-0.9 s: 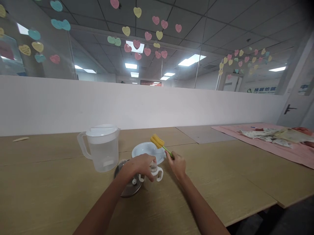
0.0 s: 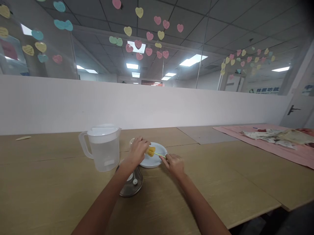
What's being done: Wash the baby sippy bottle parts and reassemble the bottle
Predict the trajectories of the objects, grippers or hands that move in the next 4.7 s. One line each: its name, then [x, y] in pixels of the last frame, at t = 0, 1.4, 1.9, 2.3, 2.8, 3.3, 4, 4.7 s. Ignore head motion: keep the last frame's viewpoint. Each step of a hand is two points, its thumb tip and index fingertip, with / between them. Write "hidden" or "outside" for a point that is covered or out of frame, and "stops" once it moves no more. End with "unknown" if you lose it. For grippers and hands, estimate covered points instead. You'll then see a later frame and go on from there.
clear sippy bottle with white handles: [140, 147] [164, 175] [158, 179] stops
yellow sponge brush with green handle: [158, 155] [173, 157] [170, 159] [170, 165] stops
thin wire straw brush: hidden [154, 155] [154, 155] [154, 155] [148, 146] [164, 126] [170, 130] [167, 129]
clear straw with disc and white weight: [135, 180] [135, 180] [135, 180] [135, 180] [133, 177] [142, 140] [147, 139] [147, 139]
left hand: [142, 149]/[151, 147] [171, 174]/[171, 163] [153, 163]/[154, 158] [133, 171]/[132, 171] [133, 167]/[133, 168] [141, 142]/[142, 140] [149, 137]/[151, 136] [151, 136]/[154, 137]
right hand: [162, 157]/[168, 161] [176, 160]/[177, 161] [173, 159]/[174, 161] [167, 154]/[166, 155] [152, 143]/[151, 144] [167, 119]/[163, 132] [183, 120]/[170, 136] [184, 120]/[170, 135]

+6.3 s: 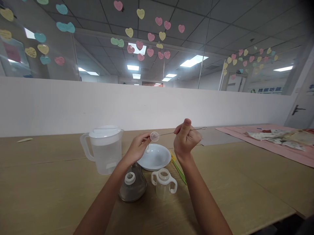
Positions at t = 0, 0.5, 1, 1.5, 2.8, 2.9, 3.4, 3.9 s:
thin wire straw brush: [179, 132] [179, 132] [179, 132] [179, 132] [158, 131] [161, 130] [198, 132] [164, 154]
left hand: [153, 136]/[157, 136] [153, 137]/[158, 138] [153, 137]/[157, 136] [152, 136]/[156, 135] [156, 136]/[160, 138] [157, 138]/[160, 140] [148, 142]/[151, 143] [153, 146]/[156, 146]
right hand: [188, 121]/[175, 135] [186, 122]/[174, 135] [186, 121]/[174, 136] [186, 121]/[174, 136] [161, 122]/[154, 126] [166, 120]/[158, 126] [206, 123]/[197, 129] [167, 139]/[166, 142]

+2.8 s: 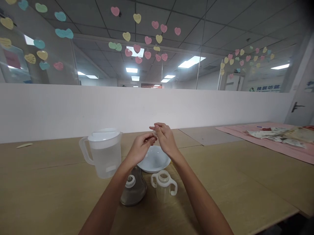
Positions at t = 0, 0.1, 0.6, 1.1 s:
thin wire straw brush: [157, 133] [160, 132] [198, 133] [164, 156]
clear straw with disc and white weight: [153, 138] [152, 140] [146, 140] [152, 147]
left hand: [155, 138]/[159, 140] [156, 139]/[160, 141] [147, 144]/[150, 145] [153, 148]/[156, 148]
right hand: [160, 124]/[153, 128] [165, 122]/[157, 128] [205, 124]/[197, 129] [167, 141]/[166, 144]

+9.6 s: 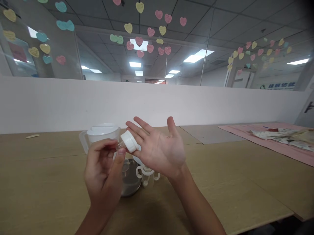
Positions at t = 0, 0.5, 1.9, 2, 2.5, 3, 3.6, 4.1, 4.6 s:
white screw collar with nipple: [129, 142] [131, 143] [142, 142] [143, 143] [150, 145] [149, 149] [149, 161] [149, 169] [150, 170]
left hand: [123, 151]/[115, 143] [124, 152]/[116, 144] [137, 154]/[136, 159] [137, 157]/[137, 163] [150, 167]/[144, 151] [149, 171]/[149, 166] [153, 174]/[146, 162] [155, 174]/[148, 160] [157, 176]/[151, 163]
right hand: [163, 116]/[134, 116] [157, 116]/[130, 119] [143, 142]/[141, 134] [142, 143]/[141, 136] [150, 150]/[144, 142] [149, 148]/[147, 150] [150, 161]/[146, 157] [154, 161]/[147, 167] [155, 160]/[146, 169]

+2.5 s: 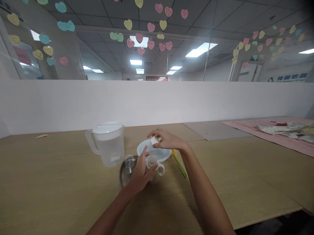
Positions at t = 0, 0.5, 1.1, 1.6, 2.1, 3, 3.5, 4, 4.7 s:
white screw collar with nipple: [155, 141] [152, 145] [153, 157] [153, 164] [154, 165] [151, 163] stops
clear dome bottle cap: [130, 163] [130, 163] [130, 163] [130, 163] [130, 163] [130, 163] [130, 163] [128, 161] [147, 144]
left hand: [155, 162]/[148, 148] [154, 166]/[154, 161] [158, 169]/[150, 157] [160, 169]/[153, 156] [161, 170]/[156, 159] [157, 168]/[152, 156] [156, 171]/[150, 153] [129, 165]/[133, 158] [146, 160]/[138, 145]
right hand: [154, 146]/[148, 138] [153, 144]/[151, 146] [154, 157]/[151, 153] [158, 156]/[152, 162] [159, 156]/[150, 164] [151, 161]/[148, 152] [149, 159]/[146, 153] [144, 153]/[148, 145] [149, 151]/[144, 140]

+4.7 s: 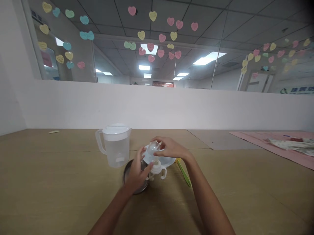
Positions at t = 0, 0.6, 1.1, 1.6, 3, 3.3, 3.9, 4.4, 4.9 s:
white screw collar with nipple: [156, 165] [156, 165] [156, 165] [156, 165] [156, 165] [159, 167] [160, 167] [164, 142] [173, 129]
clear dome bottle cap: [154, 148] [155, 160] [156, 160] [157, 161] [161, 155] hidden hidden hidden [159, 155]
left hand: [151, 164]/[144, 148] [161, 172]/[154, 156] [162, 171]/[158, 161] [154, 168]/[149, 154] [162, 181]/[158, 164] [163, 181]/[158, 166] [163, 184]/[160, 166] [159, 157]/[159, 149] [154, 149]/[154, 156]
right hand: [155, 155]/[151, 143] [157, 169]/[153, 157] [158, 174]/[154, 158] [163, 148]/[162, 144] [157, 157]/[159, 155] [153, 166]/[158, 163] [158, 160]/[163, 160] [168, 137]/[164, 135] [179, 125]/[177, 123]

